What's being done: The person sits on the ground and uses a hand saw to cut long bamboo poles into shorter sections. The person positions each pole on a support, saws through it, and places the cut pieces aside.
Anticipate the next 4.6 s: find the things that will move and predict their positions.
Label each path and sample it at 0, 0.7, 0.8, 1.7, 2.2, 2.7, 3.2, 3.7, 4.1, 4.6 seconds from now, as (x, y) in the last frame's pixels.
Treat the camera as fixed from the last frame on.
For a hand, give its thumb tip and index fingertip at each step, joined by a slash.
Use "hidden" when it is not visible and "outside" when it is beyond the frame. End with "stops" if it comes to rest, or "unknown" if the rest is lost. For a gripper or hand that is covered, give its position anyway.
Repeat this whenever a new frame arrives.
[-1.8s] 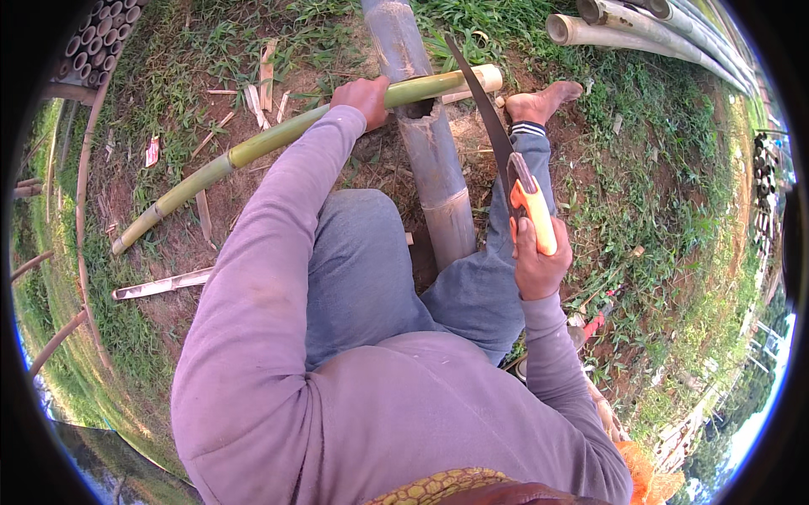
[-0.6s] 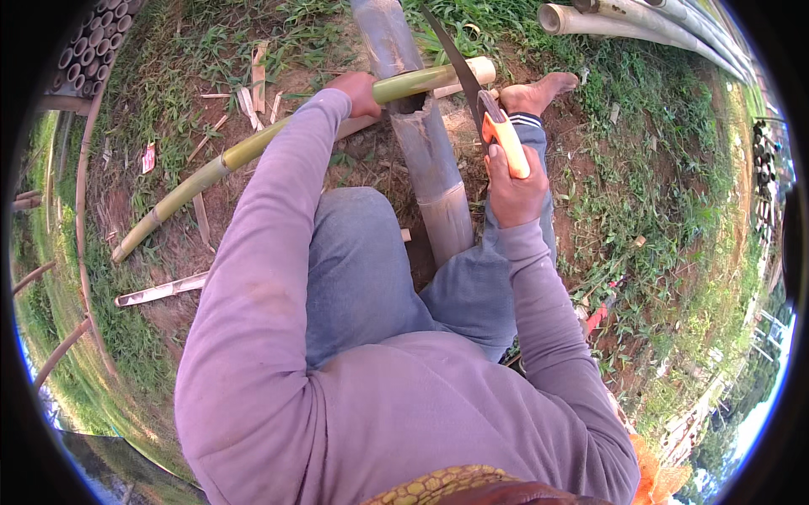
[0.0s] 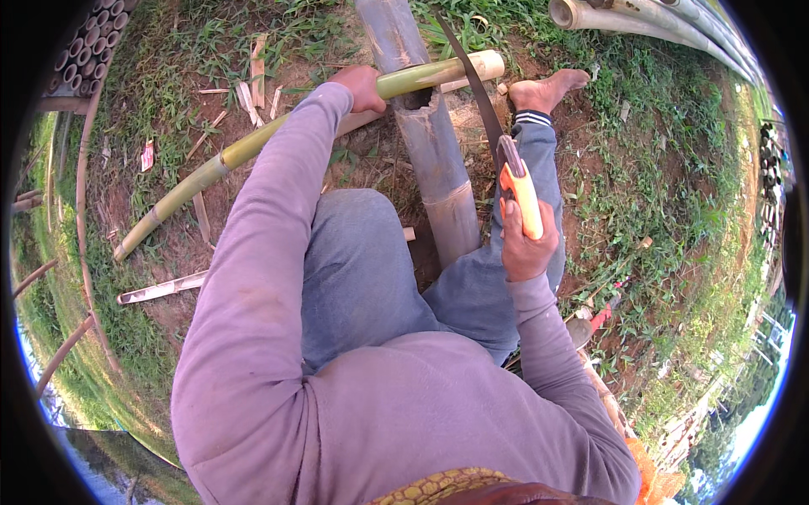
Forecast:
hand saw with orange handle: (497, 136) (481, 105) (472, 92) (497, 118) stops
green bamboo section: (263, 139) (254, 143) (255, 141) (255, 144) (385, 74) (280, 117) (203, 229) (242, 396) (268, 427) (269, 442)
short bamboo offcut: hidden hidden hidden (485, 66) (607, 183) hidden hidden hidden hidden hidden
left hand: (374, 106)/(370, 90) (377, 115)/(372, 102) (376, 109)/(369, 98) (373, 115)/(364, 98) (361, 101)/(358, 68) (262, 143)/(260, 117) (235, 217)/(232, 200) (247, 398)/(231, 388) (247, 407)/(252, 424) (257, 404)/(277, 419)
right hand: (506, 203)/(515, 200) (496, 165)/(504, 163) (485, 138)/(493, 139) (437, 58)/(460, 44) (600, 191)/(604, 189) (633, 292)/(636, 288) (452, 77)/(449, 57) (258, 252)/(242, 237) (384, 185)/(382, 173) (397, 202)/(399, 188)

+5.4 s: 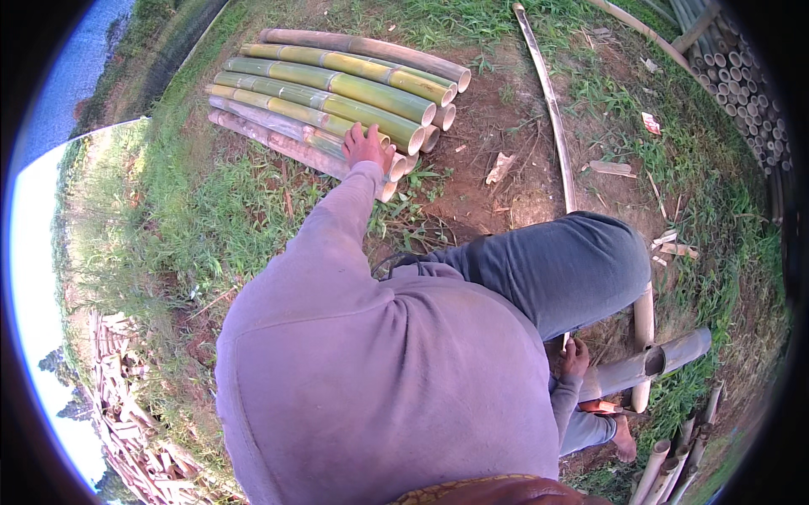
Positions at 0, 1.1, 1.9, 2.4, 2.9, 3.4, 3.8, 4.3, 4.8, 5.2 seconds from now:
hand saw with orange handle: (602, 408) (602, 408) (602, 408) (602, 408) (602, 408) (602, 408) (602, 408) (601, 402) (608, 442) (674, 483)
left hand: (389, 150)/(373, 127) (675, 184)/(681, 178) (641, 315)/(653, 316) (636, 352)/(643, 354) (640, 361)/(649, 366) (642, 352)/(650, 355) (643, 358)/(651, 362) stops
right hand: (571, 339)/(573, 338) (574, 352)/(579, 350) (602, 380)/(593, 377) (594, 375)/(588, 375) (661, 451)/(645, 467) (677, 459)/(670, 476) (629, 417)/(622, 422) (583, 375)/(580, 382) (604, 441)/(600, 449) (657, 491)/(660, 493)

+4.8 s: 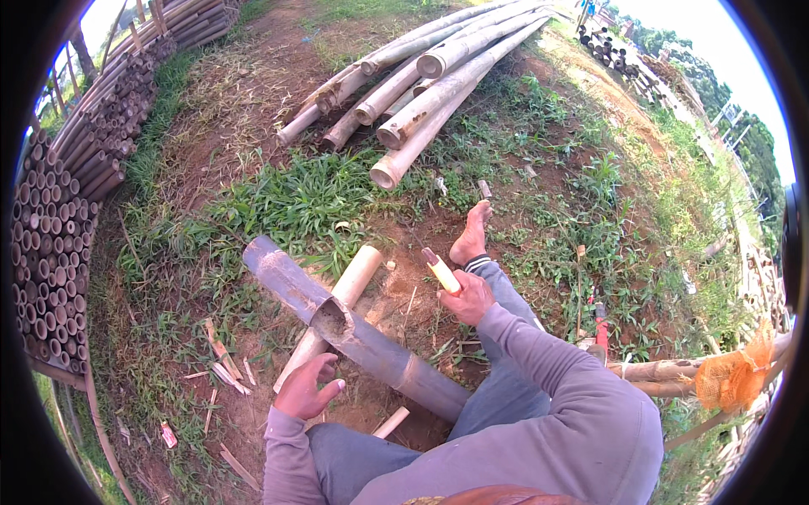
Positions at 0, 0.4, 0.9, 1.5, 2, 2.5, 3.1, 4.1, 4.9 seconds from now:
hand saw with orange handle: (432, 261) (404, 112) (474, 98) (497, 155) (554, 282) (536, 288) stops
long pale mottled bamboo pole: (465, 76) (465, 76) (465, 76) (465, 76) (465, 76) (493, 101) (545, 122) (389, 408) (329, 369)
left hand: (343, 385)/(333, 357) (347, 378)/(338, 351) (327, 384)/(314, 359) (323, 387)/(311, 360) (343, 367)/(333, 342) (331, 359)/(321, 337) (321, 372)/(313, 351) (324, 470)/(298, 418) outside/(207, 504)
right hand: (441, 298)/(451, 287) (435, 146)/(433, 137) (500, 128)/(496, 118) (514, 197)/(516, 183) (547, 324)/(551, 312) (430, 154)/(428, 168) (515, 185)/(510, 190) (510, 199)/(484, 216) (314, 481)/(291, 456)

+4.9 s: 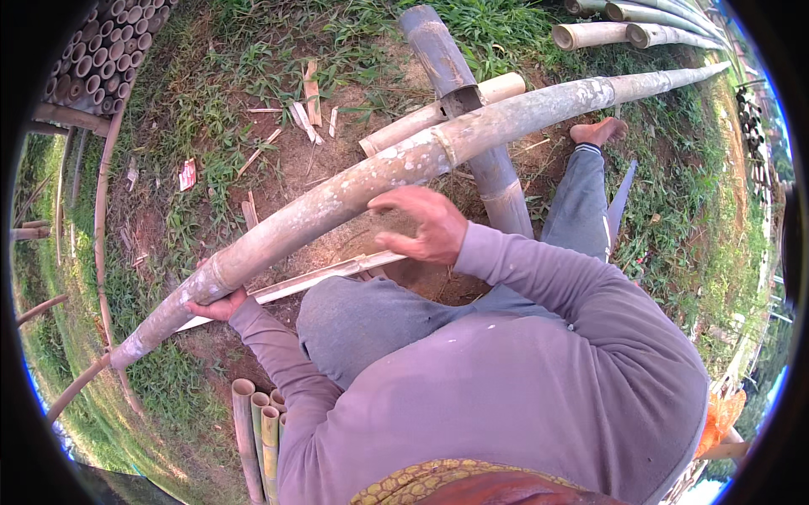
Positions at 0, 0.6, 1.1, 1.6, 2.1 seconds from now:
long pale mottled bamboo pole: (423, 154) (279, 199) (264, 224) stops
split bamboo measuring strip: (297, 284) (297, 284) (247, 267) (216, 227) (223, 209)
left hand: (184, 306)/(192, 266) (266, 247)/(259, 245) (290, 272)/(287, 269) (196, 264)/(189, 250) (206, 248)/(183, 235)
right hand: (380, 246)/(372, 203) (447, 129)/(431, 90) (449, 237)/(429, 218) (340, 210)/(327, 187) (321, 184)/(306, 163)

